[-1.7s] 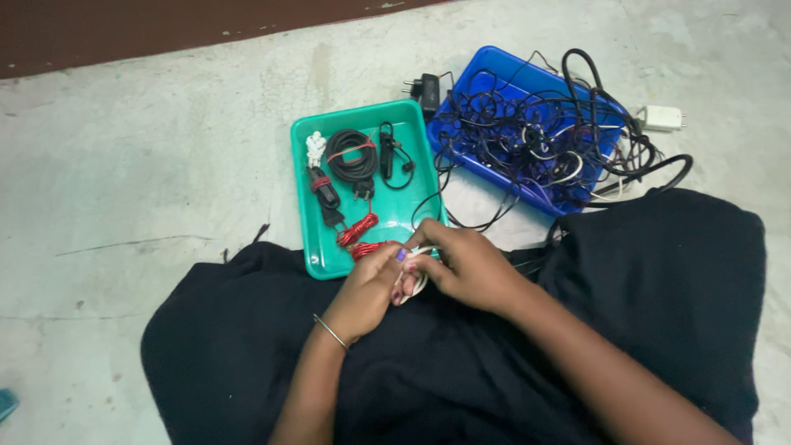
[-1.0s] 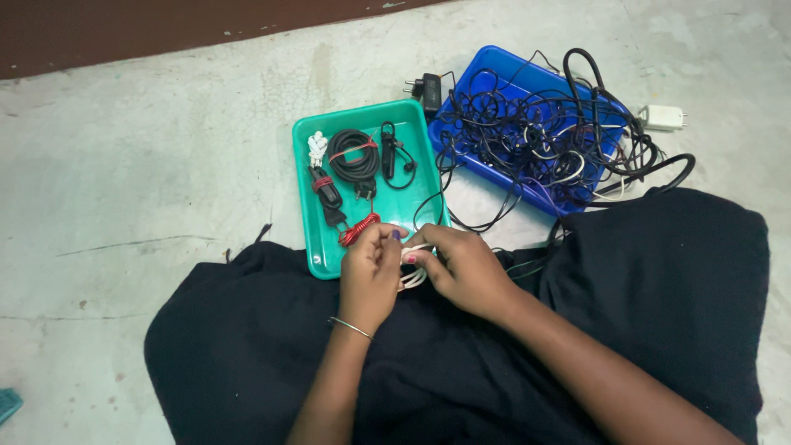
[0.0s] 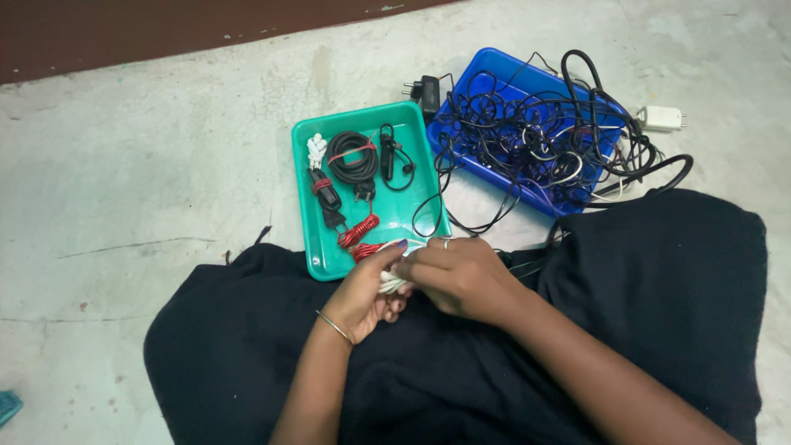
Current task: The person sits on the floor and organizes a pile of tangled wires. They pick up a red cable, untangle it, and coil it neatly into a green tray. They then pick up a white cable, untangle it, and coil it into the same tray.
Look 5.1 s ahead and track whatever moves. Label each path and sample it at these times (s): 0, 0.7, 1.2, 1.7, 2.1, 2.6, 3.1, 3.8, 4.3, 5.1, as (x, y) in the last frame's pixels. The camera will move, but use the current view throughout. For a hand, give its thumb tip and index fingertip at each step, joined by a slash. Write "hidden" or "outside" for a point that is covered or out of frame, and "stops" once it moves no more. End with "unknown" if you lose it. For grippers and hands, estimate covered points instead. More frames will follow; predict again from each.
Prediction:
white USB cable: (394, 278) (389, 264) (415, 279) (426, 271) (421, 256) (404, 243) (415, 241) (400, 253) (397, 243) (413, 278)
left hand: (400, 245)/(406, 276) (379, 236)/(381, 251) (402, 246)/(408, 265) (408, 246)/(407, 262) (396, 234)/(403, 247) (384, 227)/(383, 234) (406, 234)/(396, 236) (411, 270)/(415, 253) (400, 254)/(400, 256) (404, 291)/(403, 283)
right hand: (417, 284)/(398, 270) (428, 296)/(405, 283) (408, 256)/(415, 246) (417, 240)/(419, 246) (417, 248)/(414, 251) (410, 253)/(403, 270) (422, 244)/(435, 274) (417, 262)/(421, 272) (408, 249)/(421, 262) (411, 274)/(413, 261)

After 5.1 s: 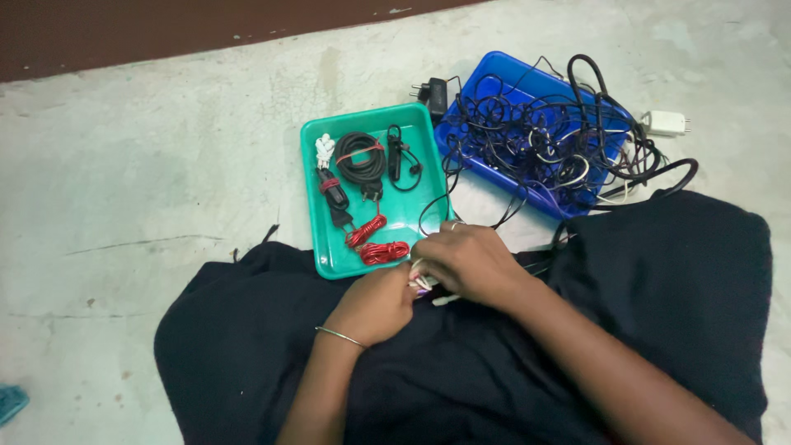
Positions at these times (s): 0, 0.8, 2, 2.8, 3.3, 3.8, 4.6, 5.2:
white USB cable: (421, 277) (410, 237) (430, 230) (433, 224) (444, 231) (428, 228) (445, 261) (428, 232)
left hand: (412, 289)/(411, 281) (407, 248)/(401, 239) (419, 264)/(411, 219) (420, 243)/(418, 222) (429, 259)/(437, 232) (422, 251)/(417, 232) (413, 264)/(429, 249) (424, 249)/(423, 224)
right hand: (419, 273)/(422, 259) (423, 252)/(418, 249) (438, 225)/(428, 247) (434, 235)/(437, 259) (443, 224)/(457, 256) (429, 243)/(432, 255) (444, 254)/(444, 245) (444, 237)/(441, 222)

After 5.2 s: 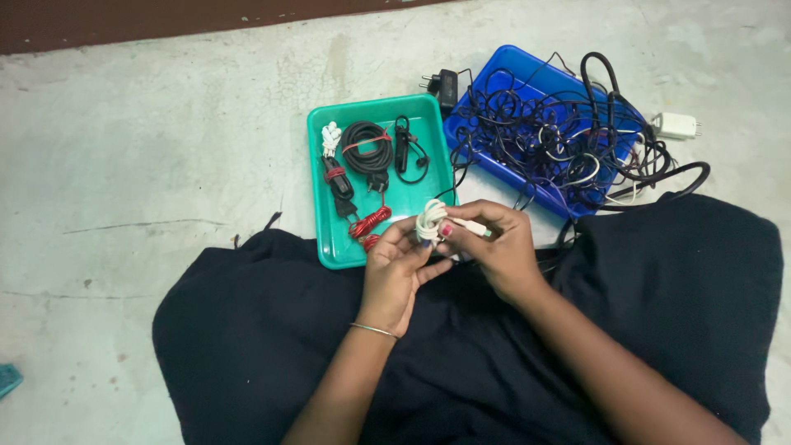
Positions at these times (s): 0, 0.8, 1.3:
white USB cable: (433, 224) (403, 234) (410, 235)
left hand: (428, 241)/(428, 215) (393, 219)/(406, 210) (411, 234)/(413, 214)
right hand: (449, 229)/(447, 214) (427, 249)/(419, 241) (425, 247)/(420, 260)

